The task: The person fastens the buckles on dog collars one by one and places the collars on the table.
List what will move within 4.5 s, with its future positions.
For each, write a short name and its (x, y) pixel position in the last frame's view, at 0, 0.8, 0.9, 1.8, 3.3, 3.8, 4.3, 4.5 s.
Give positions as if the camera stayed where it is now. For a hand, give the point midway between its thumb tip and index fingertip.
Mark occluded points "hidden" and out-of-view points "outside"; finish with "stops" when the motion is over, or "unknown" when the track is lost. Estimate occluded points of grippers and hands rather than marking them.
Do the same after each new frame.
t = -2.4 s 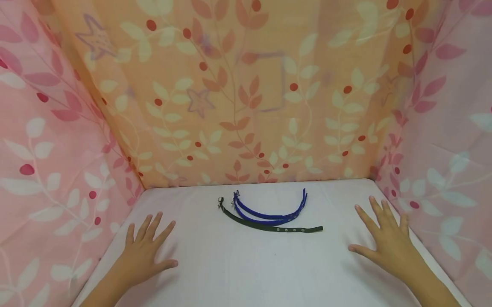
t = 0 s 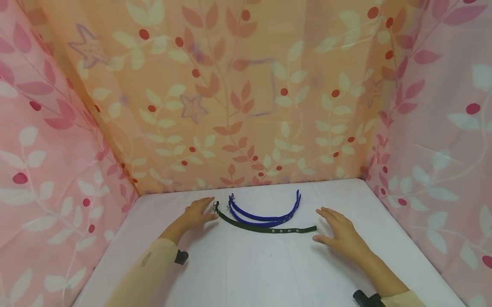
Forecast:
dark green dog collar: (258, 229) (258, 229) (258, 229) (255, 234) (259, 227) (267, 244) (270, 264) (270, 262)
left hand: (214, 207) (217, 208) (217, 209) (205, 221) (201, 215) (209, 214) (223, 222) (233, 229)
right hand: (315, 226) (310, 226) (309, 227) (315, 232) (323, 193) (317, 196) (292, 215) (282, 226)

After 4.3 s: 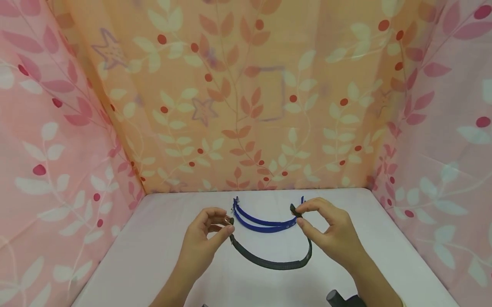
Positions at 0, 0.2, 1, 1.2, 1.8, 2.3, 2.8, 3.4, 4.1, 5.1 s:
dark green dog collar: (275, 265) (276, 264) (272, 271) (271, 274) (273, 276) (264, 267) (263, 266) (259, 273) (274, 271) (252, 267)
left hand: (229, 222) (239, 230) (251, 236) (250, 235) (259, 246) (258, 244) (249, 237) (248, 238) (266, 250) (257, 239)
right hand: (298, 219) (288, 229) (268, 243) (270, 246) (265, 247) (261, 250) (264, 250) (260, 251) (270, 233) (275, 229)

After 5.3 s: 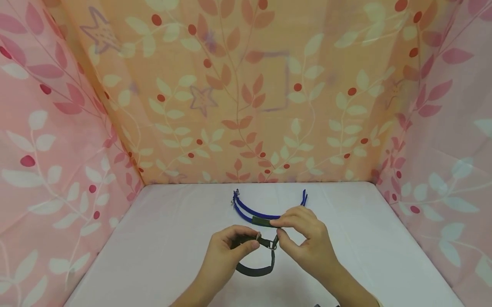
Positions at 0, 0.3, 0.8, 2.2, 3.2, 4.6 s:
dark green dog collar: (251, 272) (248, 278) (247, 278) (255, 261) (258, 270) (256, 272)
left hand: (258, 238) (254, 234) (254, 237) (243, 229) (256, 239) (257, 238)
right hand: (276, 230) (280, 232) (274, 236) (266, 240) stops

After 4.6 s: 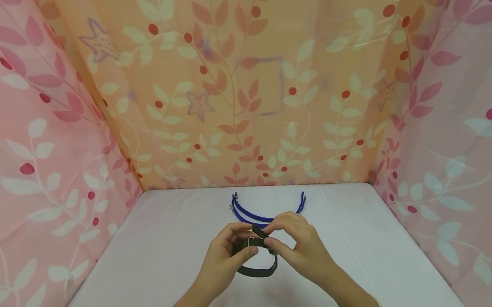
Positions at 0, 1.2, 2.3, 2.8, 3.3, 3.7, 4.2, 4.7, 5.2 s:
dark green dog collar: (254, 273) (248, 276) (246, 259) (249, 249) (255, 245) (259, 224) (260, 218) (257, 205) (254, 195)
left hand: (254, 240) (254, 242) (238, 232) (231, 228) (228, 226) (236, 221) (240, 231) (236, 228) (233, 224)
right hand: (265, 238) (268, 242) (266, 237) (270, 244) (278, 242) (280, 237) (279, 240) (276, 226) (272, 219)

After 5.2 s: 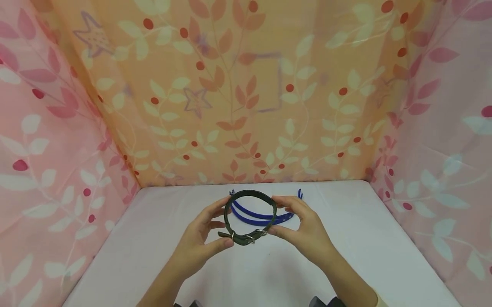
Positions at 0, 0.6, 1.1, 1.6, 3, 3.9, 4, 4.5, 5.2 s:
dark green dog collar: (251, 193) (234, 212) hidden hidden (198, 237) (199, 234) (199, 233) (207, 252) (207, 252)
left hand: (230, 221) (209, 227) (196, 228) (190, 230) (184, 237) (186, 240) (186, 241) (186, 234) (201, 219)
right hand: (269, 216) (245, 220) (229, 224) (221, 225) (211, 232) (212, 236) (212, 236) (215, 234) (231, 224)

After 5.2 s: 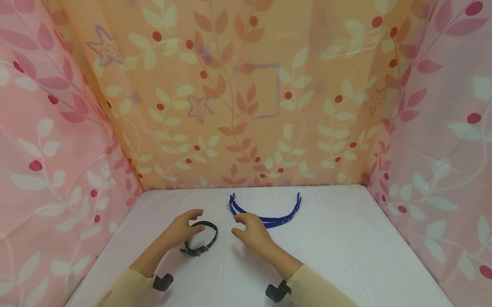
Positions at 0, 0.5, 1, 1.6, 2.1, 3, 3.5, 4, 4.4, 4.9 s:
blue dog collar: (269, 225) (269, 225) (269, 225) (269, 225) (269, 225) (269, 225) (257, 224) (257, 227) (257, 231) (238, 242)
left hand: (202, 220) (216, 214) (223, 209) (226, 205) (226, 202) (229, 202) stops
right hand: (231, 225) (249, 218) (268, 211) (286, 203) (300, 200) (299, 201) (299, 202) (300, 202) (300, 200) (297, 197)

